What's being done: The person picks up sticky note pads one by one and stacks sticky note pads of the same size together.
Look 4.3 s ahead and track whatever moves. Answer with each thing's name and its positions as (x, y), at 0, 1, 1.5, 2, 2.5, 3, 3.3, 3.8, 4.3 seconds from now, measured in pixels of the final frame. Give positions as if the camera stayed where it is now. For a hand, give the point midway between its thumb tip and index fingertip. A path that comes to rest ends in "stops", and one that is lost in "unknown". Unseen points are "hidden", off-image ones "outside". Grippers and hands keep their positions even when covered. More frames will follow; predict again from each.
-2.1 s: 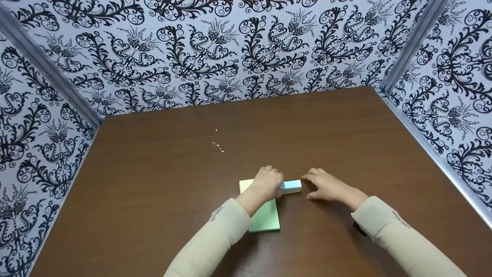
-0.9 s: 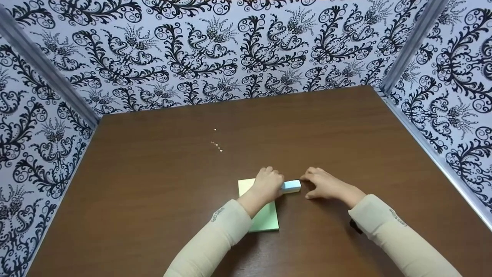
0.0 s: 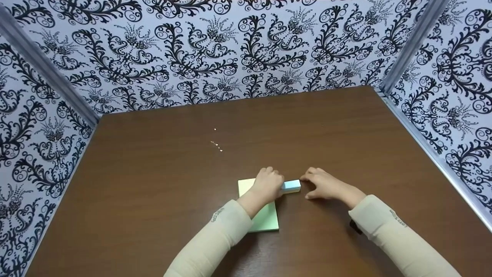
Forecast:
left hand: (282, 189) (282, 190) (278, 190) (262, 187) (252, 189) (260, 192) stops

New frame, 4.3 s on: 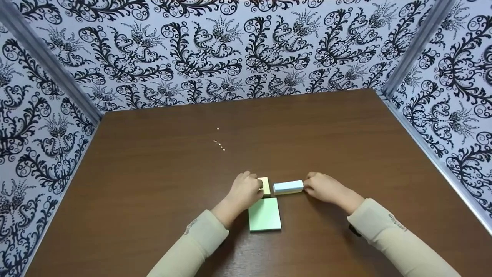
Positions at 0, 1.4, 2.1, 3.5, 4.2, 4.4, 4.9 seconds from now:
left hand: (260, 193) (270, 193) stops

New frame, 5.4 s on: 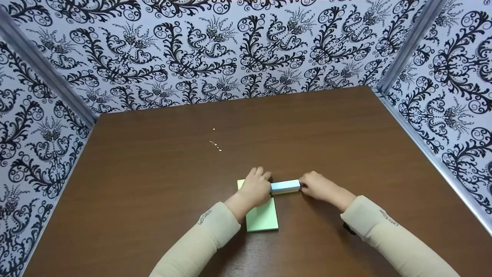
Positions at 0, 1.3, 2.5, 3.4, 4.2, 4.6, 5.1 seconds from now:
left hand: (267, 194) (276, 189) (280, 189) (278, 189) (277, 187) (273, 194) (272, 193)

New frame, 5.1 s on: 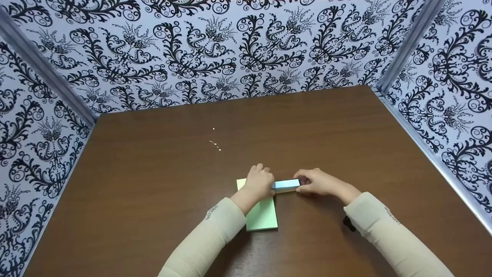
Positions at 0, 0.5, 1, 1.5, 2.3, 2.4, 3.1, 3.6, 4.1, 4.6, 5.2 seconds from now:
left hand: (272, 192) (272, 192) (273, 191) (265, 175) (224, 201) stops
right hand: (296, 188) (297, 188) (299, 190) (300, 189) (307, 189) stops

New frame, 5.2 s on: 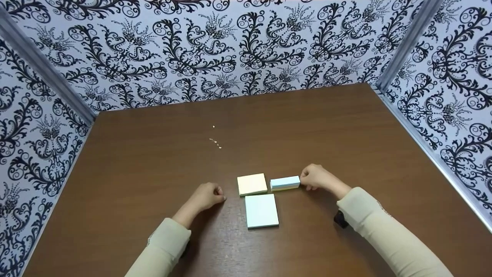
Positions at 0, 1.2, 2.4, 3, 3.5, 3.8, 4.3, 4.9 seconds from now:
left hand: (224, 200) (254, 177) (279, 166) stops
right hand: (307, 183) (289, 182) (291, 185) (291, 188) (291, 187) (290, 188) (291, 186) (299, 184)

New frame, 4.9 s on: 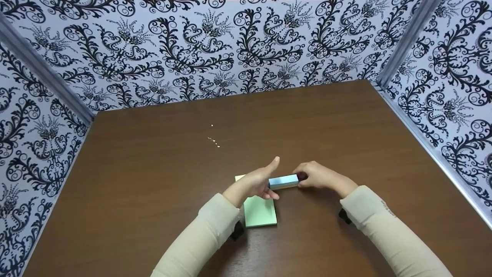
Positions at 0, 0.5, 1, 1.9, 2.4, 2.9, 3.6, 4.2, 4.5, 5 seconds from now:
left hand: (278, 165) (278, 166) (280, 167) (281, 169) (280, 169) (280, 168) (263, 157) (231, 189) stops
right hand: (298, 183) (301, 187) (303, 188) (302, 188) (302, 187) (302, 187) (301, 188) (284, 165) (266, 174) (263, 178)

